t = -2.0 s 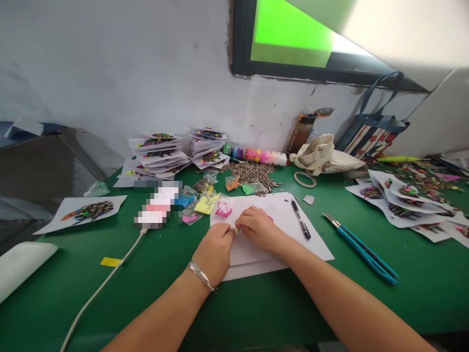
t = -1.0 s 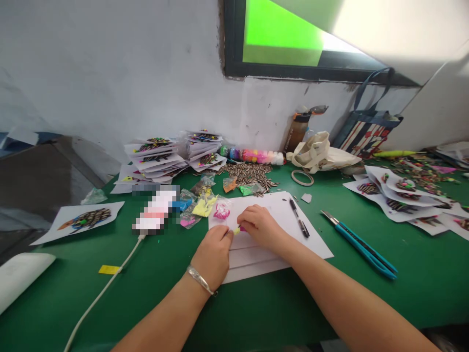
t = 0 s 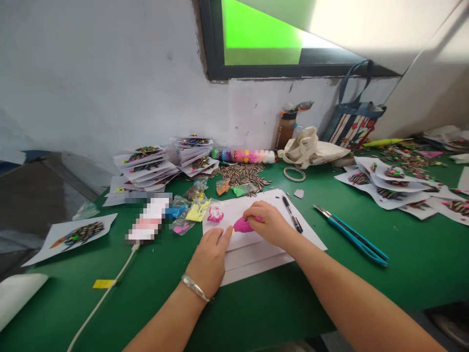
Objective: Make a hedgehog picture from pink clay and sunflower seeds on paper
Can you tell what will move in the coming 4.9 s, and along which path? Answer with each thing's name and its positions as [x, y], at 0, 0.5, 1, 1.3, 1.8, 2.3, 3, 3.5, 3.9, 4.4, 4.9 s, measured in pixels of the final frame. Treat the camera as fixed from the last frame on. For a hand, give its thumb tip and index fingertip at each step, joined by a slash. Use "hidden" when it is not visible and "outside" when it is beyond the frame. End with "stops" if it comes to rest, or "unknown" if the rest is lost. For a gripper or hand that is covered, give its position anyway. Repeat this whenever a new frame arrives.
thin pink sculpting tool: [254, 218] [246, 226] [238, 233] hidden hidden hidden [232, 231] hidden hidden hidden hidden
right hand: [251, 217]/[243, 222] [245, 233]/[235, 237] [242, 231]/[233, 236] [235, 229]/[228, 234] [234, 230]/[229, 235] [233, 229]/[229, 234] [237, 225]/[231, 230] unknown

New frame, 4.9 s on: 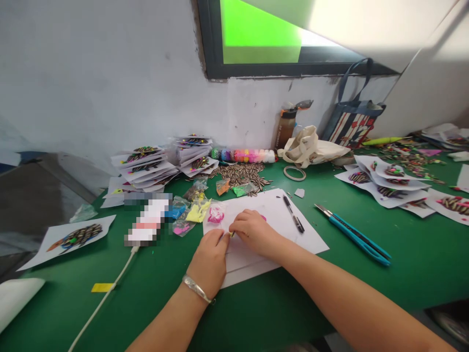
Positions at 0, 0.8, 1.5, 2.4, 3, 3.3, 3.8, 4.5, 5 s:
small clear bag of black clay: [191, 194] [191, 194] [191, 194] [191, 194] [191, 194] [191, 194] [206, 202] [237, 219] [232, 227]
thin pink sculpting tool: hidden hidden [253, 213] [265, 202] [262, 203] [262, 204] [264, 204] hidden hidden
left hand: [222, 245]/[232, 235] [222, 245]/[232, 235] [219, 247]/[234, 232] [210, 239]/[219, 228] [218, 212]/[221, 211] [210, 211]/[213, 207] [200, 193]/[197, 196] [241, 208]/[244, 218] [236, 215]/[232, 226]
right hand: [235, 229]/[230, 234] [233, 230]/[230, 234] [251, 211]/[242, 215] [269, 202]/[260, 201] [266, 203]/[259, 205] [266, 203]/[258, 203] [264, 200]/[257, 204] [245, 212]/[243, 208] [239, 219]/[240, 219]

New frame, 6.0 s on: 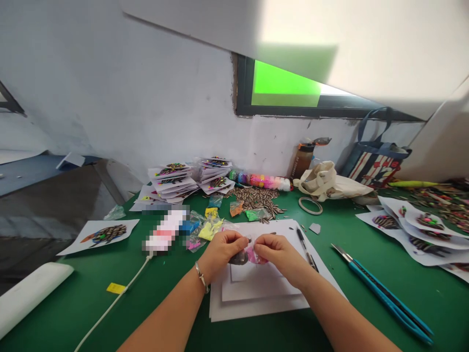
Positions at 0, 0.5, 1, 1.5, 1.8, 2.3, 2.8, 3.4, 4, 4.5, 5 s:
small clear bag of black clay: [243, 255] [242, 253] [245, 253] [245, 254] [245, 256] [245, 258] [245, 245] [247, 244] [244, 244] [252, 248] [245, 252]
left hand: [251, 239]/[244, 248] [248, 235]/[240, 248] [252, 238]/[249, 247] [253, 239]/[245, 255] [253, 239]/[244, 254] [255, 242]/[249, 256] [252, 243]/[250, 237] [247, 241]/[254, 239] [245, 243]/[251, 234] [249, 240]/[253, 230] [251, 238]/[248, 247]
right hand: [256, 248]/[258, 257] [255, 247]/[253, 254] [255, 247]/[260, 254] [255, 241]/[259, 252] [256, 245]/[256, 250] [253, 248]/[257, 254] [251, 243]/[255, 251] [254, 241]/[251, 247] [254, 247]/[248, 245] [257, 240]/[254, 243] [257, 250]/[252, 235]

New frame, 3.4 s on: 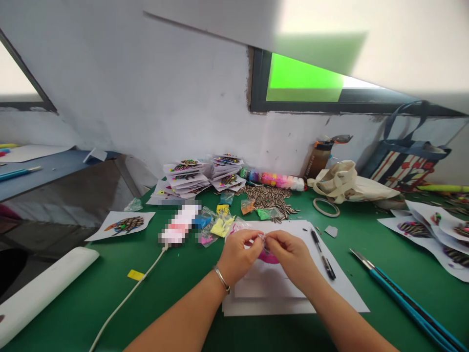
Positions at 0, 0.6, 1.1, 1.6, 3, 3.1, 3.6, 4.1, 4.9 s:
small clear bag of black clay: [261, 242] [257, 242] [267, 247] [259, 250] [257, 256] [257, 256] [258, 258] stops
left hand: [261, 239]/[268, 237] [259, 241]/[265, 232] [263, 238]/[267, 228] [265, 236]/[262, 245] [267, 234]/[261, 254] [266, 234]/[260, 254] [267, 234]/[261, 254] [270, 236]/[268, 256] [270, 237]/[260, 253]
right hand: [268, 239]/[264, 245] [267, 246]/[261, 242] [271, 238]/[268, 242] [271, 248]/[266, 233] [271, 245]/[265, 244] [271, 244]/[264, 242] [270, 244]/[264, 245] [271, 245]/[265, 246] [270, 247]/[262, 243]

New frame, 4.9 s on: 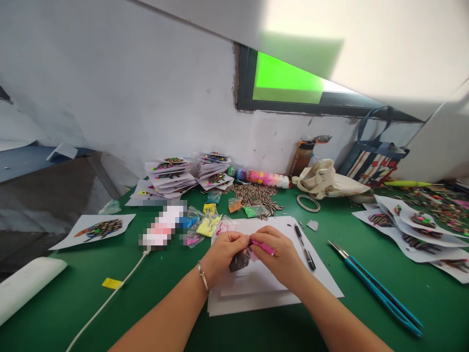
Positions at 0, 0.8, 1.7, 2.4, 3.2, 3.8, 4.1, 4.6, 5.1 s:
small clear bag of black clay: [240, 258] [240, 256] [228, 238] [219, 224] stops
tiny piece of black clay: hidden hidden [260, 235] [251, 237] [251, 239] hidden hidden hidden [249, 242]
left hand: [254, 235]/[245, 251] [252, 232]/[245, 250] [233, 219]/[233, 236] [251, 234]/[250, 227] [254, 238]/[255, 246] [252, 239]/[253, 250] [252, 239]/[252, 250] [252, 239]/[251, 248] [252, 239]/[248, 246]
right hand: [255, 244]/[247, 242] [256, 241]/[249, 243] [261, 233]/[258, 233] [255, 238]/[250, 236] [257, 241]/[249, 239] [255, 242]/[248, 246] [256, 242]/[249, 248] [254, 244]/[247, 247] [255, 243]/[251, 248]

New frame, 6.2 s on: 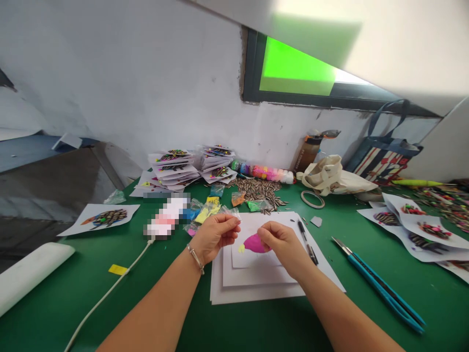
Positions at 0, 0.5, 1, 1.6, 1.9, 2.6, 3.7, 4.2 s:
tiny piece of black clay: hidden hidden [256, 233] hidden hidden hidden [242, 246] [242, 248]
right hand: [259, 230]/[262, 241] [259, 229]/[261, 240] [261, 230]/[257, 230] [253, 241]/[251, 245] [252, 241]/[249, 249] [249, 242]/[242, 247] [251, 246]/[239, 247] [253, 247]/[240, 249]

